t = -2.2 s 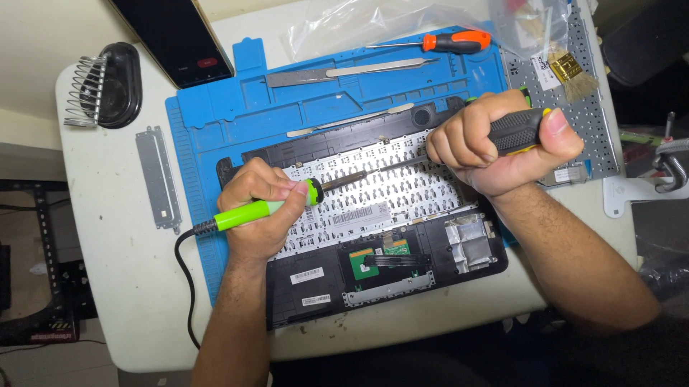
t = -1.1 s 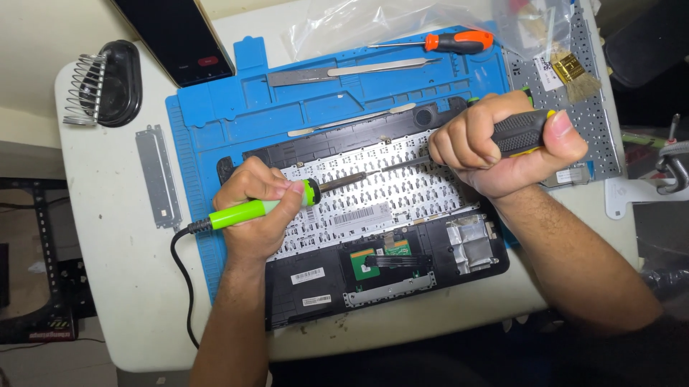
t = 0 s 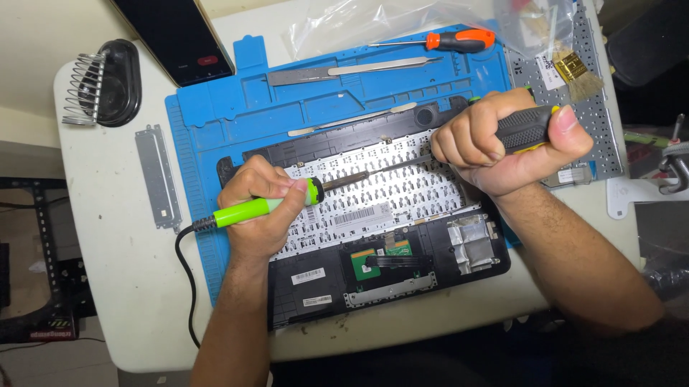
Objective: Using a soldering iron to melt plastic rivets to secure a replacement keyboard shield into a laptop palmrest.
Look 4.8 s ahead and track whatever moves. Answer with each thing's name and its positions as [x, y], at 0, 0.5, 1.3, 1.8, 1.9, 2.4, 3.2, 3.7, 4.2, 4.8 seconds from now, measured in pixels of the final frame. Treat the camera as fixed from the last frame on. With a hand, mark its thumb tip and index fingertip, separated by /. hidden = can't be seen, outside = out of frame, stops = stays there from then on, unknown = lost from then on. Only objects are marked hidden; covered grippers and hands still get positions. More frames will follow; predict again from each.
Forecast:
green-handled soldering iron: [290, 199] [289, 199] [291, 198] [291, 199] [289, 198] [291, 199] [256, 190] [233, 193] [231, 195] [225, 195]
left hand: [304, 183]/[283, 199] [305, 183]/[285, 200] [306, 182]/[286, 199] [307, 182]/[285, 199] [304, 181]/[283, 199] [305, 182]/[284, 200] [247, 176]/[221, 197] [212, 181]/[194, 203] [210, 183]/[192, 205] [203, 183]/[184, 208]

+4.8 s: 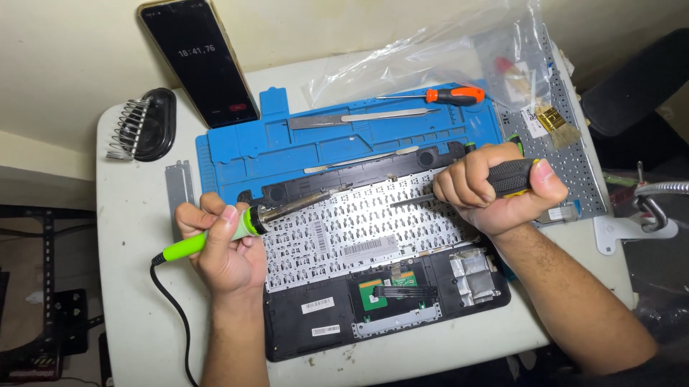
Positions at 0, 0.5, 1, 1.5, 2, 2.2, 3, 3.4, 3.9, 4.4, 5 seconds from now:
green-handled soldering iron: [245, 224] [246, 226] [247, 225] [249, 225] [256, 220] [263, 221] [295, 227] [293, 219] [309, 231] [314, 231] [303, 228]
metal file with black and yellow handle: [476, 184] [474, 188] [473, 186] [476, 192] [505, 202] [493, 196] [480, 199] [474, 195] stops
left hand: [228, 212]/[208, 235] [233, 215]/[211, 236] [234, 214]/[211, 235] [236, 214]/[214, 235] [243, 209]/[221, 229] [254, 208]/[229, 227] [302, 213]/[282, 219] [303, 217]/[282, 212] [326, 234]/[303, 231] [331, 236]/[309, 232] [311, 219]/[295, 225]
right hand: [542, 162]/[493, 199] [536, 168]/[491, 200] [542, 167]/[492, 197] [547, 174]/[493, 201] [603, 197]/[525, 213] [581, 185]/[512, 205] [542, 190]/[490, 214] [529, 180]/[483, 208] [534, 176]/[489, 207] stops

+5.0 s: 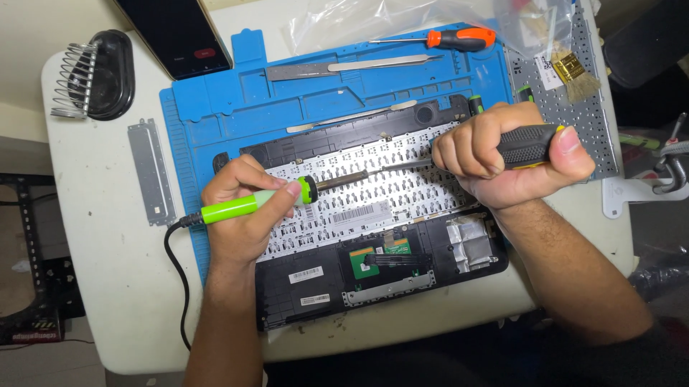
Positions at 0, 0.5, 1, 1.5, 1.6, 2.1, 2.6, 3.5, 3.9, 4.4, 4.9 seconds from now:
green-handled soldering iron: [287, 195] [298, 185] [290, 182] [303, 181] [302, 182] [293, 182] [293, 178] [295, 183] [298, 185] [295, 184] [290, 188]
left hand: [296, 184]/[278, 192] [302, 170]/[284, 189] [288, 164]/[269, 184] [297, 159]/[280, 186] [295, 158]/[278, 186] [283, 160]/[264, 187] [269, 154]/[272, 180] [281, 166]/[260, 189] [288, 167]/[269, 191] [281, 167]/[263, 191] [276, 170]/[255, 192]
right hand: [565, 135]/[499, 169] [563, 139]/[501, 172] [568, 134]/[501, 169] [566, 136]/[501, 170] [565, 138]/[503, 168] [567, 136]/[502, 170] [569, 139]/[503, 170] [566, 142]/[503, 171] [564, 146]/[502, 174] [566, 143]/[504, 172] [572, 147]/[506, 175]

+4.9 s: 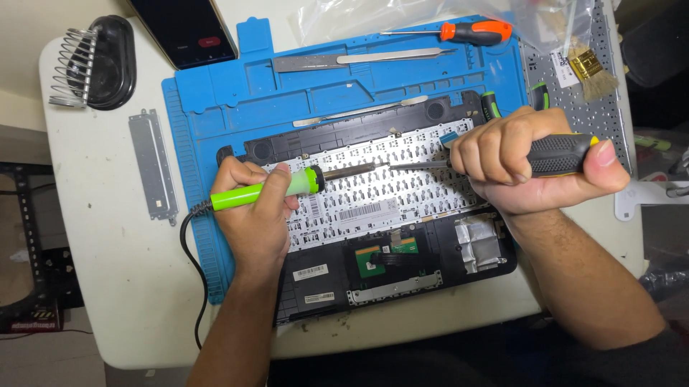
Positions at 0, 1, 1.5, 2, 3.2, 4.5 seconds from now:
green-handled soldering iron: [296, 184] [295, 184] [296, 185] [299, 185] [300, 189] [316, 195]
left hand: [282, 165]/[260, 188] [280, 166]/[260, 188] [282, 167]/[262, 189] [287, 167]/[269, 189] [289, 171]/[270, 192] [314, 176]/[294, 202]
right hand: [603, 150]/[524, 176] [625, 139]/[533, 165] [597, 150]/[518, 180] [600, 158]/[522, 181] [609, 152]/[526, 178] [605, 158]/[522, 185]

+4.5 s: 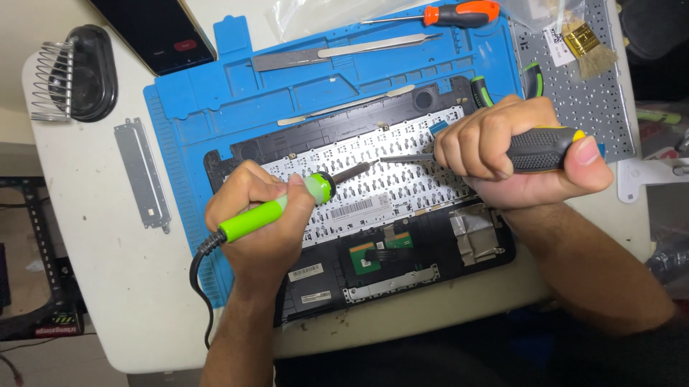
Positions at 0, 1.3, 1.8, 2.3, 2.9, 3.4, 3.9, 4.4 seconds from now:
green-handled soldering iron: [299, 197] [290, 193] [285, 191] stops
left hand: [297, 178]/[277, 206] [280, 178]/[262, 199] [274, 174]/[253, 198] [278, 174]/[257, 198] [276, 175]/[256, 198] stops
right hand: [584, 147]/[507, 176] [590, 142]/[509, 170] [592, 139]/[513, 168] stops

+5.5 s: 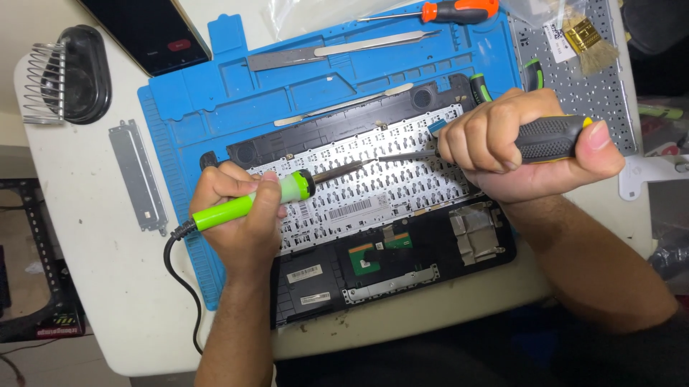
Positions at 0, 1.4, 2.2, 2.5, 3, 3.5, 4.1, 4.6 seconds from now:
green-handled soldering iron: [281, 191] [243, 194] [239, 196] [238, 196] [238, 195] [237, 195] [236, 192] [209, 192]
metal file with black and yellow handle: [496, 145] [491, 156] [493, 155] [493, 155] [492, 155] [488, 163] [497, 158] [565, 331]
left hand: [269, 174]/[250, 198] [220, 181]/[202, 206] [215, 186]/[197, 208] [216, 187]/[196, 207] [214, 184]/[195, 206] [213, 184]/[193, 207] [209, 181]/[188, 202] [182, 185]/[163, 209]
right hand: [593, 132]/[514, 162] [581, 152]/[500, 181] [574, 152]/[502, 181] [580, 148]/[501, 180] [577, 146]/[501, 178] [572, 163]/[496, 189] [590, 150]/[507, 178] outside/[505, 371]

